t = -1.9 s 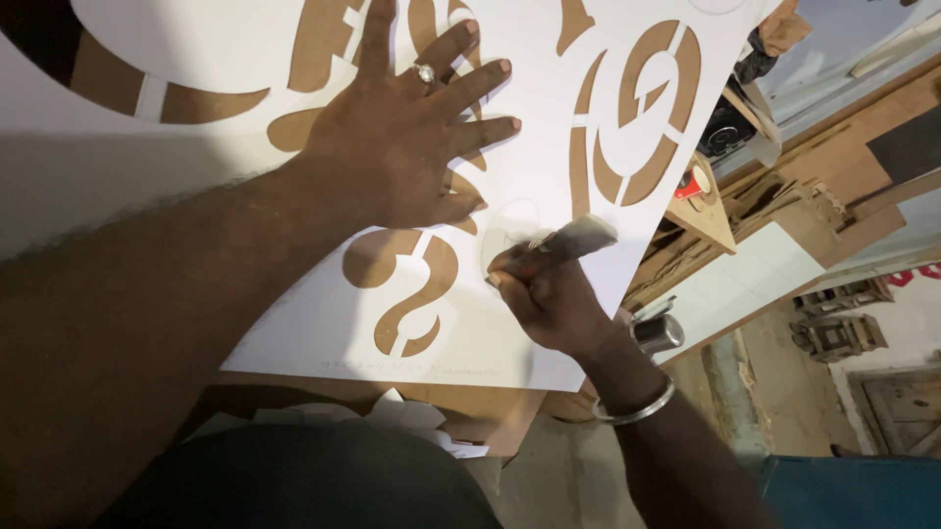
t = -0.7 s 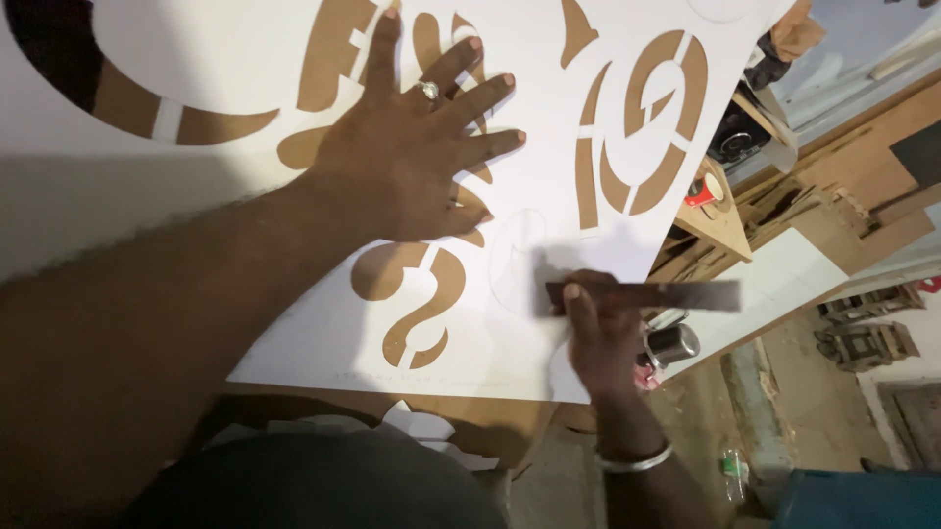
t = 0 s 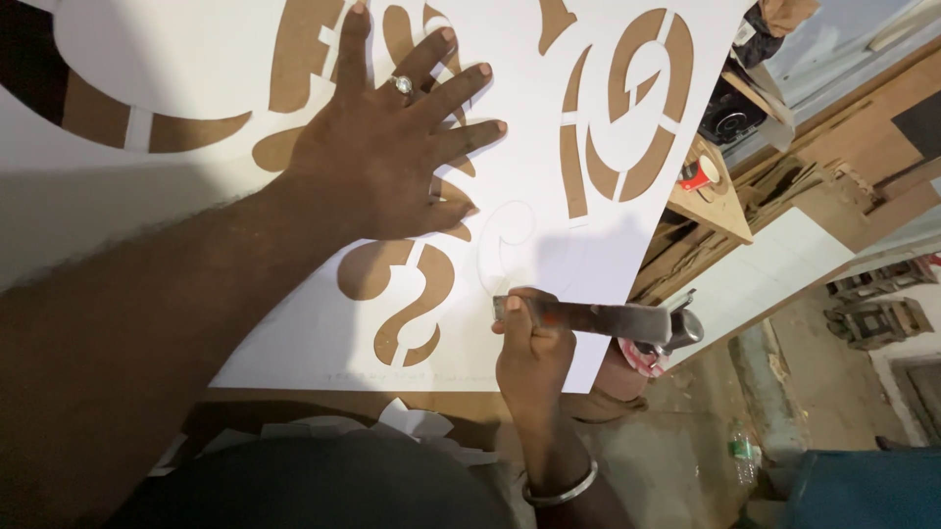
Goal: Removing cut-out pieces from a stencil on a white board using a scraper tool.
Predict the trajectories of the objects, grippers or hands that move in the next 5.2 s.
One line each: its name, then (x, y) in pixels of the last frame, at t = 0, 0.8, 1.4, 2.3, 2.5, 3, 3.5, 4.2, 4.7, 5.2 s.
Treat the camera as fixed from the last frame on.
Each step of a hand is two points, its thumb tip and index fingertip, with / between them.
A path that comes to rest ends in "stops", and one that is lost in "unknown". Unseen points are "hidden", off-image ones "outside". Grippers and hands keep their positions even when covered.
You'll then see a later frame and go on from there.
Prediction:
white paper stencil sheet: (434, 81) (434, 81) (434, 81) (434, 81) outside outside (483, 46) outside outside (554, 24)
flat metal scraper blade: (582, 317) (584, 318) (599, 312) (779, 172) (834, 119) (847, 172) (752, 306) (732, 303) (803, 305) (650, 146)
left hand: (463, 209)/(492, 122) (461, 209)/(489, 126) (463, 207)/(495, 120) (460, 207)/(495, 116) (461, 201)/(492, 112) (449, 182)/(478, 102) (444, 158)/(507, 65) (528, 40)/outside (496, 144)/(508, 43) (498, 136)/(513, 46)
right hand: (516, 300)/(506, 301) (517, 305)/(504, 317) (536, 295)/(532, 282) (751, 141)/(710, 133) (774, 89)/(725, 92) (777, 119)/(756, 101) (723, 262)/(695, 239) (660, 256)/(686, 236) (762, 241)/(752, 230) (561, 157)/(560, 150)

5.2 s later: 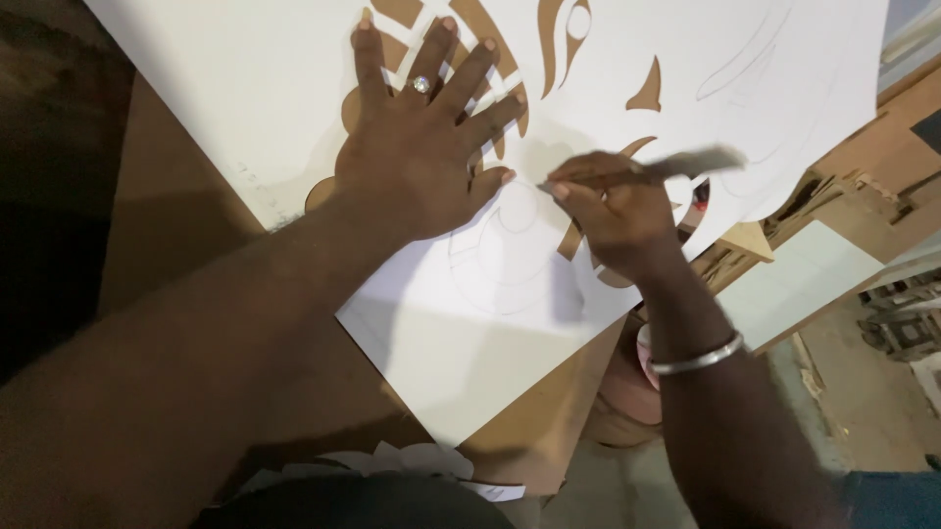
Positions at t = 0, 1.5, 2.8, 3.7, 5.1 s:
flat metal scraper blade: (644, 172) (590, 126) (601, 121) (606, 133) (615, 167)
right hand: (563, 188)/(562, 182) (531, 174)/(540, 183) (544, 173)/(545, 178) (541, 180)/(550, 198) (538, 201)/(543, 234)

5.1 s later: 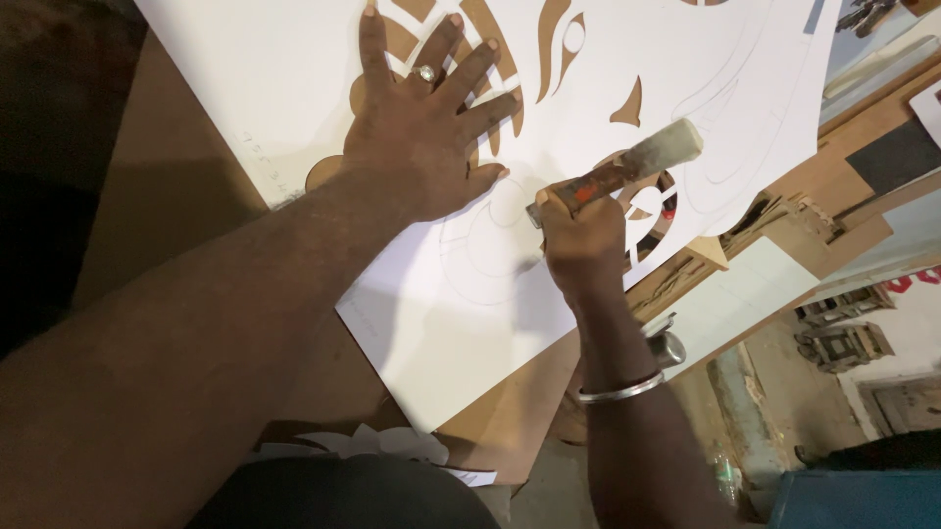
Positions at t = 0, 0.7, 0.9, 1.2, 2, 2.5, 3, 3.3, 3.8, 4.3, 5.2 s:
flat metal scraper blade: (617, 173) (616, 193) (616, 199) (611, 209) (603, 222) (601, 209) (592, 193) (594, 193) (591, 189) (593, 191) (581, 174)
right hand: (542, 199)/(543, 231) (543, 209)/(544, 237) (536, 209)/(538, 237) (540, 215)/(537, 247) (534, 224)/(519, 244) (532, 207)/(521, 212) (519, 198)/(509, 206) (520, 196)/(511, 204) (518, 192)/(506, 215) (518, 193)/(508, 203) (508, 195)/(502, 216)

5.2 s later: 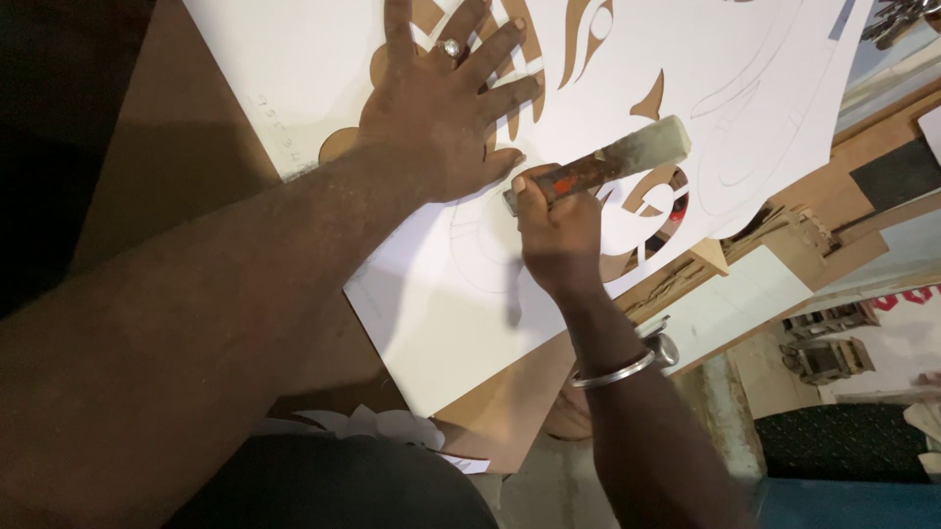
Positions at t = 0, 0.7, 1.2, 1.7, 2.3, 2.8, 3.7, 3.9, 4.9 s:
white paper stencil sheet: (568, 66) (568, 66) (568, 66) (580, 82) (622, 134) (616, 187) (589, 186) stops
flat metal scraper blade: (600, 168) (588, 170) (639, 190) (780, 301) (733, 332) (619, 272) (589, 185) (589, 185) (579, 165)
left hand: (513, 153)/(529, 77) (514, 154)/(530, 79) (519, 159)/(535, 82) (505, 171)/(535, 99) (513, 168)/(573, 102) (490, 144)/(520, 81) (480, 143)/(504, 80) (481, 141)/(500, 78) (475, 143)/(496, 85)
right hand: (524, 183)/(516, 205) (520, 196)/(517, 199) (553, 207)/(551, 205) (750, 261)/(743, 249) (683, 290)/(679, 279) (555, 240)/(551, 227) (523, 169)/(504, 170) (523, 170)/(505, 168) (504, 164)/(486, 191)

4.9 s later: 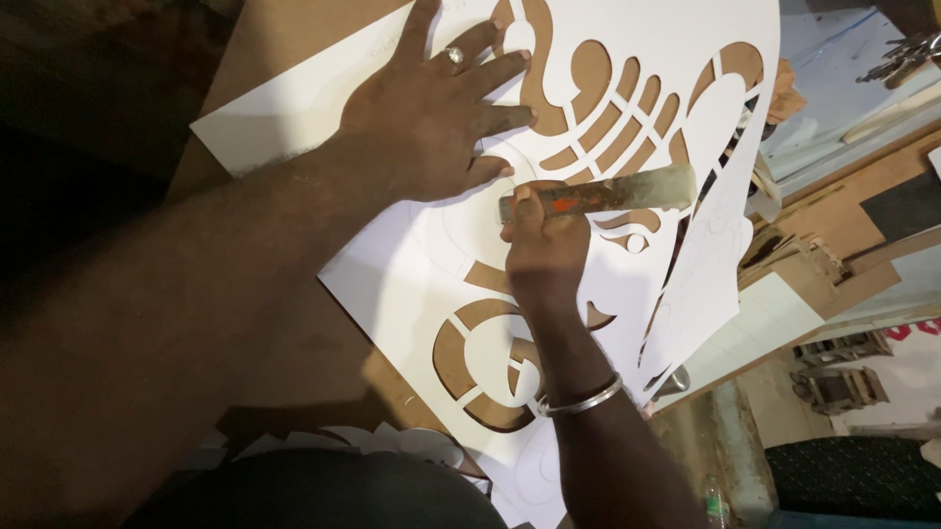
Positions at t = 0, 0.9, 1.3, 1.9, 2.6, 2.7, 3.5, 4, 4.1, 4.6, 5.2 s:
flat metal scraper blade: (598, 195) (593, 195) (589, 191) (569, 178) (561, 166) (552, 168) (555, 189) (619, 257) (624, 250) (621, 234) (620, 226)
left hand: (498, 172)/(520, 118) (499, 169)/(523, 113) (498, 169)/(522, 112) (500, 165)/(520, 108) (499, 165)/(523, 107) (498, 164)/(523, 104) (497, 163)/(522, 105) (494, 175)/(519, 110) (496, 179)/(518, 113) (492, 206)/(513, 131) (487, 222)/(516, 153)
right hand: (525, 192)/(507, 217) (522, 203)/(510, 212) (518, 210)/(506, 215) (515, 211)/(510, 209) (511, 209)/(507, 211) (509, 210)/(508, 209) (513, 223)/(512, 220) (550, 231)/(541, 227) (558, 226)/(546, 225) (558, 219)/(547, 218) (556, 216)/(547, 218)

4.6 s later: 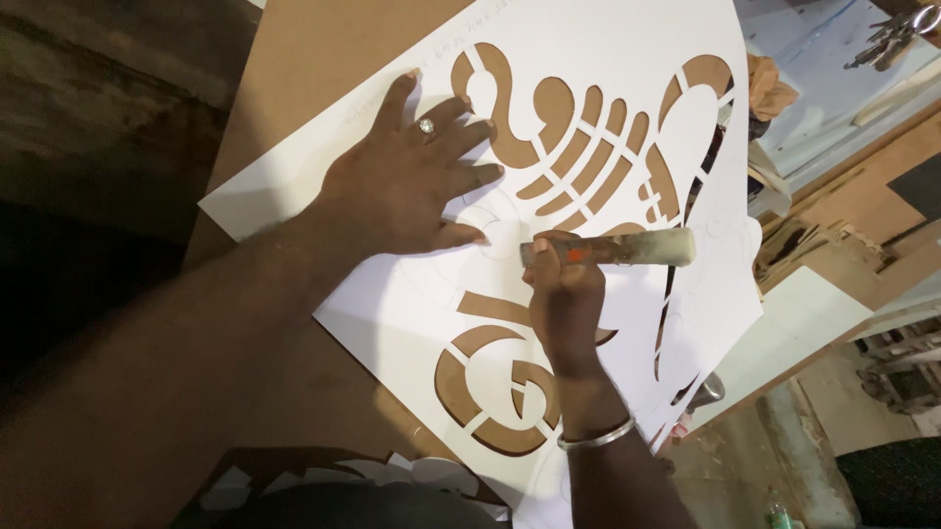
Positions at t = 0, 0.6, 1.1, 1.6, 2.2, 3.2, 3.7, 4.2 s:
flat metal scraper blade: (609, 250) (607, 242) (605, 257) (603, 292) (608, 298) (640, 309) (645, 316) (642, 319)
curled white paper cut-out: (503, 220) (503, 220) (503, 220) (503, 220) (509, 210) (536, 252) (520, 195) (410, 329)
left hand: (477, 242)/(488, 170) (474, 257)/(493, 189) (478, 222)/(469, 174) (457, 210)/(449, 161) (501, 218)/(502, 197) (491, 288)/(499, 251) (504, 238)/(484, 234) (384, 388)/(397, 359)
right hand: (544, 244)/(536, 244) (543, 241)/(537, 244) (542, 246)/(530, 247) (540, 265)/(536, 254) (544, 270)/(542, 259) (616, 289)/(599, 272) (622, 293)/(602, 275) (605, 294)/(591, 277)

